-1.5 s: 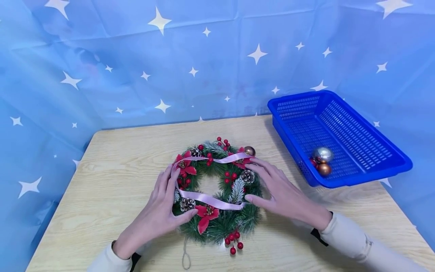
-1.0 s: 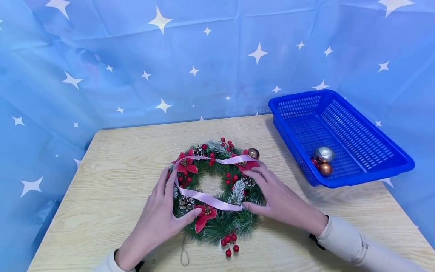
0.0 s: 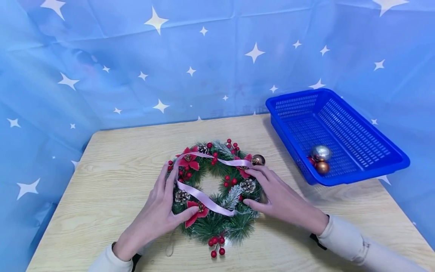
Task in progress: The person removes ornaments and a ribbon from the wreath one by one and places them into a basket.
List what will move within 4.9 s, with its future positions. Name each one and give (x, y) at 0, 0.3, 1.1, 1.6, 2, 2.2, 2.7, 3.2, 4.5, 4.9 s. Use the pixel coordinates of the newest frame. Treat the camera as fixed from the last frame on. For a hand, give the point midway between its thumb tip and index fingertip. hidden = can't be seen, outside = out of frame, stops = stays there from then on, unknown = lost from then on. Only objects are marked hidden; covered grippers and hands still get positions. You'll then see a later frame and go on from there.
shiny bronze ball ornament: (258, 161) (259, 166) (262, 172) (262, 170) (262, 173) (264, 170) (287, 154) (322, 148) (334, 161) (333, 163)
left hand: (192, 185) (196, 190) (196, 194) stops
right hand: (250, 185) (247, 190) (264, 171) (264, 169) (265, 171) (266, 169) (291, 154) (325, 147) (339, 160) (337, 161)

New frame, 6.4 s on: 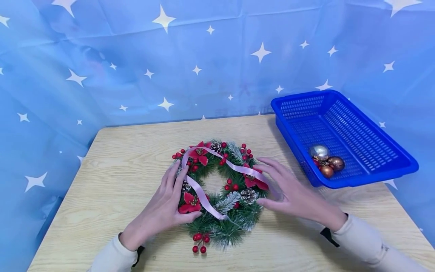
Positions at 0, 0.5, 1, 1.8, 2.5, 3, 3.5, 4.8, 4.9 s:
pink satin ribbon: (210, 150) (210, 150) (211, 151) (216, 150) (217, 151) (221, 150) (223, 151) (231, 152) (232, 153)
left hand: (199, 189) (196, 189) (198, 195) (200, 194) (201, 197) (200, 195) (195, 199) (194, 193) (194, 194)
right hand: (261, 184) (250, 188) (249, 191) (254, 183) (251, 190) (252, 180) (250, 185) (250, 189) (249, 191)

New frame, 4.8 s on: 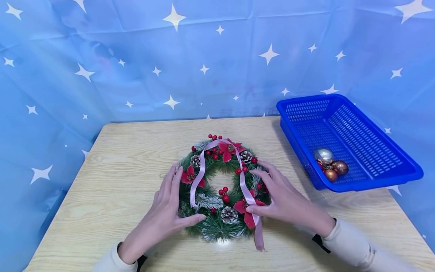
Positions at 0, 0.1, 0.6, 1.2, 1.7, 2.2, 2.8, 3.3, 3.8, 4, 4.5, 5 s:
pink satin ribbon: (237, 152) (238, 153) (239, 155) (241, 155) (241, 158) (245, 160) (248, 162) (249, 162) (252, 162) (253, 163) (254, 164) (256, 164)
right hand: (254, 190) (253, 191) (255, 190) (254, 189) (251, 195) (255, 188) (251, 193) (258, 186) (258, 186) (256, 189) (260, 185) (267, 166)

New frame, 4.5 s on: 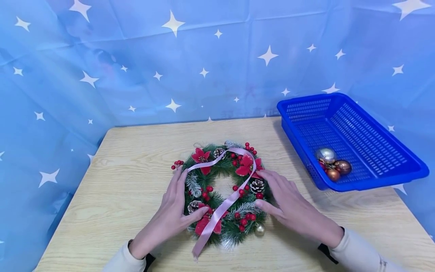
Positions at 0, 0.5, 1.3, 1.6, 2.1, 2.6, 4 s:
pink satin ribbon: (255, 165) (257, 165) (262, 162) (272, 157) (305, 143) (350, 139) (422, 135)
right hand: (261, 186) (268, 167) (267, 167) (278, 162) (312, 147) (362, 139) outside

